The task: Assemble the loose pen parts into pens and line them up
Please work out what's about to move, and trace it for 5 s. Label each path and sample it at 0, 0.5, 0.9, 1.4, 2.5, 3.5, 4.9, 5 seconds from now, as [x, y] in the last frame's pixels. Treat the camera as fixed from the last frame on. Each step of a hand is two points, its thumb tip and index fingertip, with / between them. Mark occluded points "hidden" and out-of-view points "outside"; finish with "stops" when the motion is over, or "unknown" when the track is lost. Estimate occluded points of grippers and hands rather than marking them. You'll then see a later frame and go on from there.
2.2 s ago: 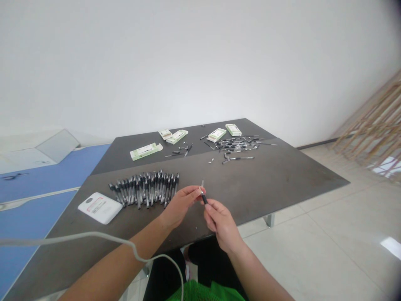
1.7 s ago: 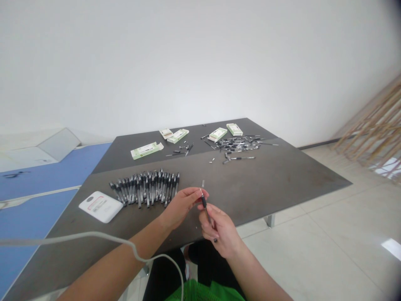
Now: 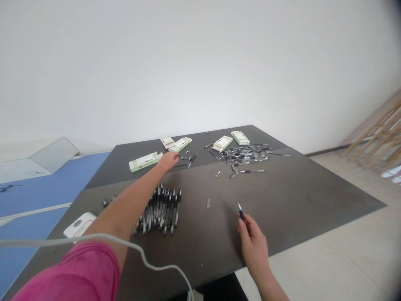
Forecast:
black gel pen: [244, 220] [215, 244] [209, 258] [199, 256] [183, 217] stops
clear pen cap with black clip: [177, 157] [190, 218] [194, 238] [193, 233] [182, 202] stops
capped black gel pen: [253, 171] [253, 171] [253, 171] [253, 171] [253, 171] [253, 172] [205, 214] [205, 214]
left hand: [183, 159]/[183, 156] [187, 215]/[190, 204] [197, 243]/[199, 228] [193, 231]/[199, 222] [159, 204]/[161, 196] [152, 209]/[163, 213] stops
right hand: [240, 222]/[238, 217] [217, 249]/[209, 237] [211, 259]/[202, 246] [202, 252]/[194, 252] [183, 224]/[184, 213] [253, 174]/[250, 176] [212, 208]/[207, 200] [210, 208]/[205, 201]

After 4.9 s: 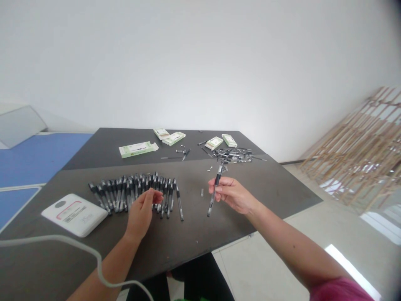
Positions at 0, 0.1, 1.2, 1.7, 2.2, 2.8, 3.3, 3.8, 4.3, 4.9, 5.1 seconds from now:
capped black gel pen: [214, 191] [214, 191] [184, 196] stops
thin ink refill: hidden hidden hidden [184, 156] [192, 149] [205, 191] [205, 191] [205, 191] [205, 191] [207, 182] [208, 172]
thin ink refill: [185, 156] [185, 156] [185, 156] [186, 156] [193, 151] [209, 182] stops
clear pen barrel with black grip: hidden hidden hidden hidden hidden hidden [229, 161] [222, 176] [193, 210] [184, 207] [190, 214]
left hand: [152, 191]/[160, 196] [152, 190]/[160, 196] [154, 190]/[161, 197] [153, 191]/[161, 198] [153, 192]/[162, 199] [155, 192]/[162, 199] [153, 191]/[160, 198] [162, 192]/[165, 195] [192, 200]/[197, 200] [183, 197]/[187, 197] [191, 204]/[195, 204]
right hand: [215, 189]/[209, 184] [213, 190]/[207, 185] [196, 173]/[197, 175] [186, 156]/[189, 155] [189, 155]/[192, 154] [217, 179]/[218, 180] [229, 166]/[230, 163] [220, 176]/[219, 176] [196, 210]/[192, 211] [209, 190]/[209, 191] [203, 177]/[203, 181]

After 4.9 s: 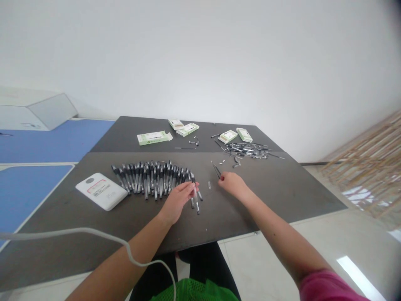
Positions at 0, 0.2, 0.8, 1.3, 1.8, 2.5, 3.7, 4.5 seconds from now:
thin ink refill: [219, 174] [222, 164] [217, 170] [217, 170] [202, 181] hidden hidden hidden
clear pen barrel with black grip: [195, 195] [201, 202] [201, 206] [200, 206] [200, 200] [232, 199] [238, 192] [218, 196]
silver cone pen tip: hidden hidden hidden hidden hidden hidden [210, 155] [213, 193]
left hand: [195, 185]/[198, 186] [202, 193]/[206, 194] [204, 197]/[206, 202] [204, 197]/[206, 203] [202, 192]/[205, 195] [187, 138]/[186, 137] [212, 156]/[212, 153] [213, 200]/[217, 194]
right hand: [220, 182]/[219, 184] [217, 168]/[215, 172] [210, 176]/[211, 179] [209, 177]/[211, 179] [206, 191]/[202, 184] [229, 201]/[227, 198] [233, 192]/[230, 195] [215, 195]/[211, 202]

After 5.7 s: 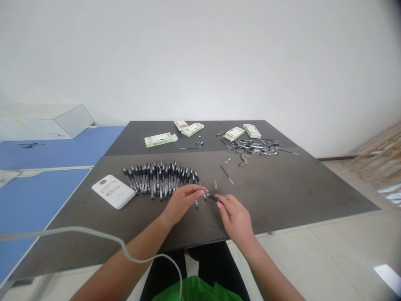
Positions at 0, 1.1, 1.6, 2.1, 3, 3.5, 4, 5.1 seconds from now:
clear pen barrel with black grip: [219, 201] [213, 213] [215, 209] [224, 203] [245, 198] [242, 197] [224, 212] [198, 224]
silver cone pen tip: [207, 195] [204, 195] [209, 191] [216, 184] [242, 186] [236, 186] [209, 203] [187, 215]
clear pen cap with black clip: hidden hidden hidden hidden [195, 142] [200, 142] [195, 199] [184, 214]
left hand: [204, 192]/[207, 191] [205, 196]/[210, 197] [210, 192]/[214, 194] [219, 185]/[222, 187] [197, 141]/[196, 139] [199, 145]/[198, 143] [193, 204]/[192, 198] [184, 220]/[189, 204]
right hand: [220, 204]/[214, 197] [211, 209]/[204, 217] [214, 206]/[207, 212] [221, 199]/[217, 201] [242, 199]/[237, 198] [240, 198]/[235, 197] [227, 216]/[218, 209] [201, 226]/[194, 228]

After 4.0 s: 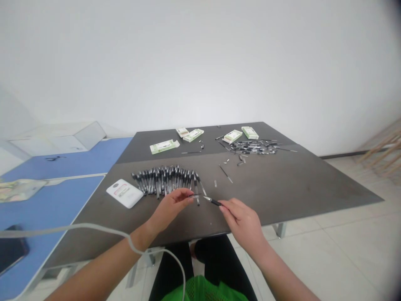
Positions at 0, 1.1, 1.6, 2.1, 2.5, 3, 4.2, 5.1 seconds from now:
thin ink refill: [226, 174] [226, 174] [226, 174] [226, 173] [212, 184] [196, 186] [193, 184] [196, 187]
clear pen barrel with black grip: [221, 205] [198, 217] [192, 184] [195, 182] [198, 180] stops
silver cone pen tip: [207, 198] [189, 209] hidden hidden hidden hidden hidden hidden
clear pen cap with black clip: [195, 196] [187, 207] [192, 175] [196, 173] [198, 171] stops
clear pen barrel with black grip: hidden hidden hidden hidden hidden hidden [247, 148] [216, 205]
left hand: [193, 199]/[193, 195] [186, 214]/[190, 200] [167, 186]/[170, 181] [172, 180]/[177, 180] [183, 180]/[185, 179] [189, 177]/[190, 178] [183, 175]/[185, 176] [187, 177]/[188, 179]
right hand: [223, 208]/[216, 204] [201, 218]/[196, 221] [193, 189]/[194, 180] [229, 175]/[230, 176] [213, 180]/[212, 182] [222, 175]/[220, 177] [246, 157]/[247, 156] [219, 210]/[215, 208]

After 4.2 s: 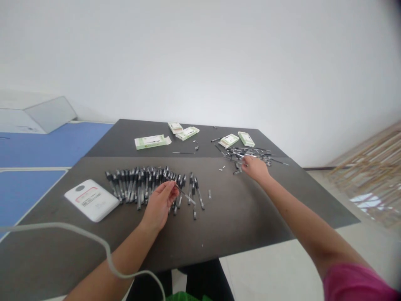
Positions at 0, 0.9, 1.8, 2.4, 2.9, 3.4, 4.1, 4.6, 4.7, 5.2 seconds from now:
clear pen barrel with black grip: [246, 157] [209, 221] [236, 213] [237, 215] [235, 215] [227, 247] [226, 245] [224, 264] [222, 256] [219, 252]
silver cone pen tip: hidden hidden hidden hidden [208, 166] [206, 220] [206, 234] [206, 230] [206, 229] [208, 225]
left hand: [174, 183]/[176, 185] [180, 187]/[180, 189] [190, 146]/[189, 144] [195, 147]/[193, 144] [210, 170]/[209, 164] [206, 228]/[206, 214] [205, 238]/[209, 223] [212, 239]/[212, 220] [211, 238]/[212, 219] [212, 229]/[214, 210]
right hand: [244, 166]/[244, 165] [212, 228]/[208, 225] [234, 219]/[231, 217] [234, 221]/[233, 220] [235, 221]/[232, 217] [229, 255]/[222, 247] [235, 253]/[223, 239] [226, 253]/[212, 261] [226, 260]/[218, 250] [221, 252]/[209, 255]

